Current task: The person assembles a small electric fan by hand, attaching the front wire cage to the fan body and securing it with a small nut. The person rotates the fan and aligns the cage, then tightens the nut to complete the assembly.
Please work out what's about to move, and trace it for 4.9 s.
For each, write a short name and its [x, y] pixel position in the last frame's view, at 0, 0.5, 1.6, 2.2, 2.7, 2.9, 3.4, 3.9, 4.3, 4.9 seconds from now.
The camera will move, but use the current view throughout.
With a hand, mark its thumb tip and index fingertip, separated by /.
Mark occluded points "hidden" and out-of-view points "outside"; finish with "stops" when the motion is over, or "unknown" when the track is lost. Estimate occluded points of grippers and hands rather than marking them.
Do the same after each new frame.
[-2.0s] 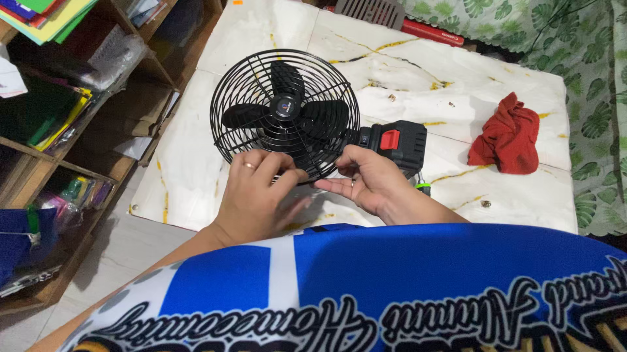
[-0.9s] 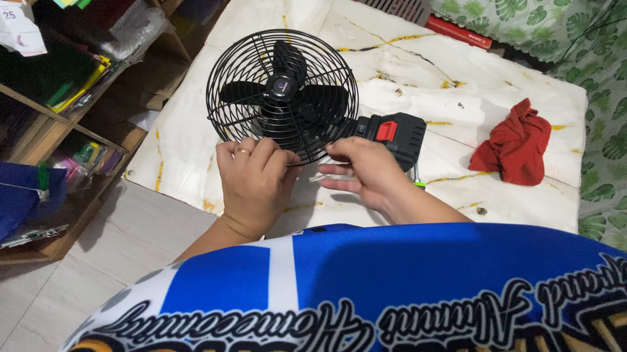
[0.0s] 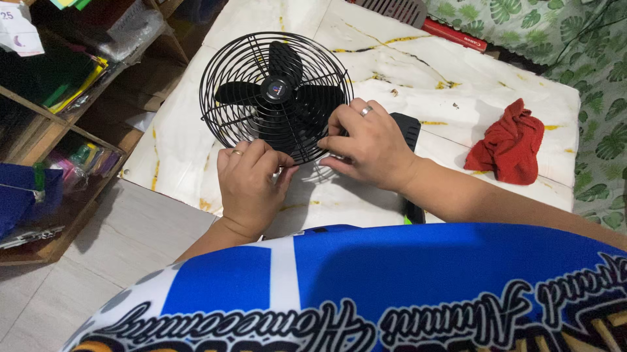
black wire front fan cage: [276, 96] [280, 96] [281, 86] [277, 79] [281, 88] [280, 89] [280, 96] [280, 98] [282, 98] [290, 96]
black cordless fan body with blades and battery: [307, 113] [310, 116] [308, 119] [304, 117] [308, 117] [308, 119] [309, 123] [308, 124] [308, 124] [316, 123]
left hand: [295, 169]/[287, 164] [257, 129]/[227, 116] [231, 122]/[203, 104] [230, 100]/[197, 78] [237, 118]/[197, 93] [237, 120]/[195, 94] [243, 134]/[201, 111] [246, 143]/[202, 113] [241, 135]/[205, 111] [223, 87]/[211, 89]
right hand: [325, 167]/[324, 148] [324, 160]/[331, 149] [338, 122]/[329, 116] [330, 111]/[327, 105] [334, 130]/[326, 121] [336, 130]/[328, 123] [344, 132]/[334, 128] [351, 81]/[361, 82] [348, 92]/[361, 87] [355, 97]/[363, 104]

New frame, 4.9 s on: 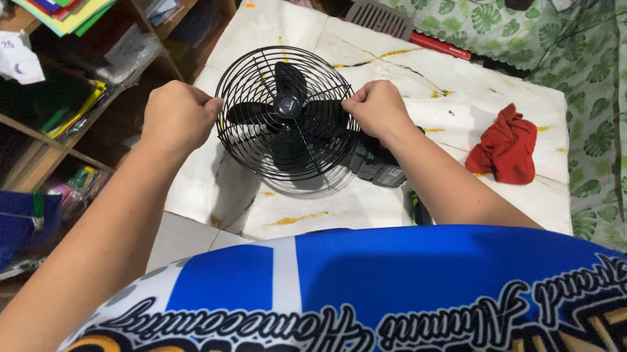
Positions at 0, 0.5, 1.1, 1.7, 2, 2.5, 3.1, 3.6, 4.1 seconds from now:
black wire front fan cage: [287, 108] [288, 114] stops
left hand: [223, 101]/[211, 103] [217, 113]/[219, 118] [218, 120]/[216, 116] [218, 119]/[217, 116] [219, 117]/[217, 113] [218, 118]/[215, 110] [220, 98]/[207, 86] [305, 195]/[301, 171] [308, 193]/[301, 180]
right hand: [349, 107]/[357, 113] [350, 105]/[363, 105] [348, 117]/[366, 73] [346, 117]/[374, 42] [347, 113]/[370, 40] [347, 112]/[366, 47] [376, 121]/[374, 123] [351, 173]/[341, 174] [341, 173]/[334, 176]

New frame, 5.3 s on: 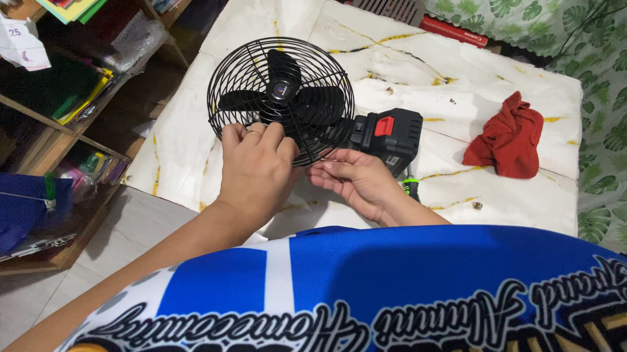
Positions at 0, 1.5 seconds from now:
right hand: [328, 162]/[318, 157] [329, 160]/[333, 145]

